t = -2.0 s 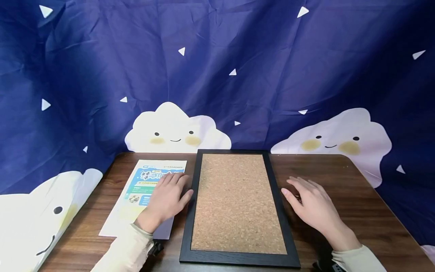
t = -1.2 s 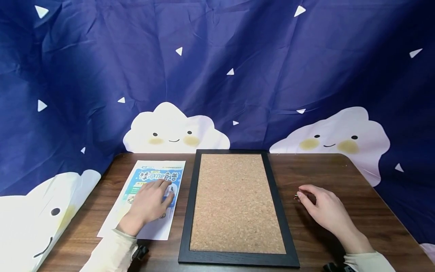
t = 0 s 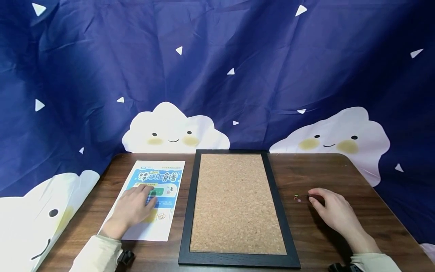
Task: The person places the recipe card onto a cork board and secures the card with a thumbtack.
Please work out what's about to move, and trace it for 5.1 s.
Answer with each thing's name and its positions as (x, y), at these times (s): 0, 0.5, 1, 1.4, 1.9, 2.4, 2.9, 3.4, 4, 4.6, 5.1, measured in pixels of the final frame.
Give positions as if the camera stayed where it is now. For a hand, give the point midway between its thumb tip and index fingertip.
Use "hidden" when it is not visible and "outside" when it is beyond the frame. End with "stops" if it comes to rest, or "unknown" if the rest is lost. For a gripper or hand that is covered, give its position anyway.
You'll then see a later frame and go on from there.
colorful printed recipe card: (143, 197) (143, 197) (143, 197) (143, 197) (143, 197) (145, 196) (145, 197) (145, 197) (147, 196) (146, 193) (148, 186)
left hand: (161, 194) (147, 195) (140, 195) (139, 194) (138, 194) (136, 194) (137, 195) (135, 196) (130, 192) (125, 189) (127, 188)

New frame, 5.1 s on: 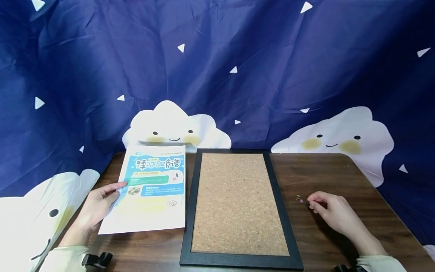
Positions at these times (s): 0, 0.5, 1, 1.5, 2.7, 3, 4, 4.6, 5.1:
colorful printed recipe card: (150, 186) (162, 187) (178, 190) (188, 191) (209, 194) (213, 194) (229, 195) (233, 195) (234, 195)
blue thumbtack: (307, 200) (305, 198) (301, 197) (296, 196) (280, 193) (277, 193) (267, 191) (262, 188) (257, 187)
left hand: (128, 187) (141, 187) (157, 190) (167, 190) (187, 192) (191, 192) (207, 192) (211, 192) (214, 190)
right hand: (314, 203) (311, 201) (307, 200) (302, 198) (286, 195) (283, 195) (273, 192) (266, 190) (262, 188)

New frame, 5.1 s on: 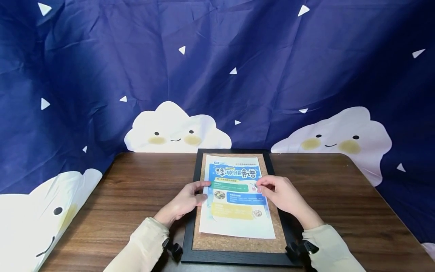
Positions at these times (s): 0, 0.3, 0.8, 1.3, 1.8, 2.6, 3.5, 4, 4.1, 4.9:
blue thumbtack: (256, 185) (253, 185) (251, 184) (251, 182) (248, 180) (238, 176) (231, 174) (227, 172) (226, 171) (219, 167)
left hand: (214, 189) (215, 189) (214, 189) (211, 186) (226, 206) stops
right hand: (261, 187) (258, 186) (257, 186) (257, 184) (254, 181) (244, 178) (236, 175) (232, 173) (231, 172) (225, 168)

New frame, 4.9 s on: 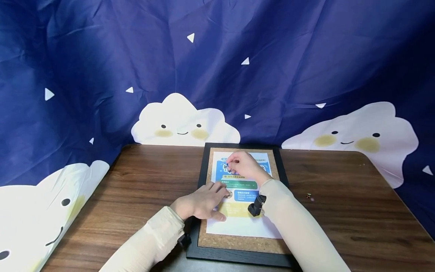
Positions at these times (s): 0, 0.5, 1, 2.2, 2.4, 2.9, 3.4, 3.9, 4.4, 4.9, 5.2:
blue thumbtack: (227, 162) (223, 159) (222, 158) (217, 155) stops
right hand: (233, 163) (229, 161) (228, 159) (222, 155) stops

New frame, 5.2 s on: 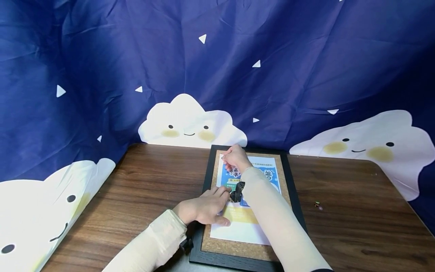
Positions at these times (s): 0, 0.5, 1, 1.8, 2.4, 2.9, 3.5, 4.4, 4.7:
right hand: (228, 158) (228, 158) (229, 159) (233, 164) (235, 172) (243, 178) (260, 183) (286, 195) (297, 197)

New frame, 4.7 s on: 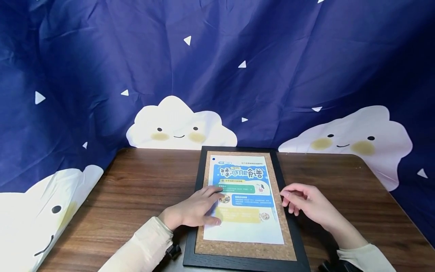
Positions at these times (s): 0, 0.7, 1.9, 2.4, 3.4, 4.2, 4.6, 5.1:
pink thumbtack: hidden hidden (309, 203) (309, 202) (308, 197) (304, 197) (299, 197) (292, 196)
left hand: (228, 207) (224, 201) (221, 193) (220, 193) unknown
right hand: (286, 193) (313, 196) (313, 205) (314, 204) (312, 199) (308, 196) (303, 198) (297, 195)

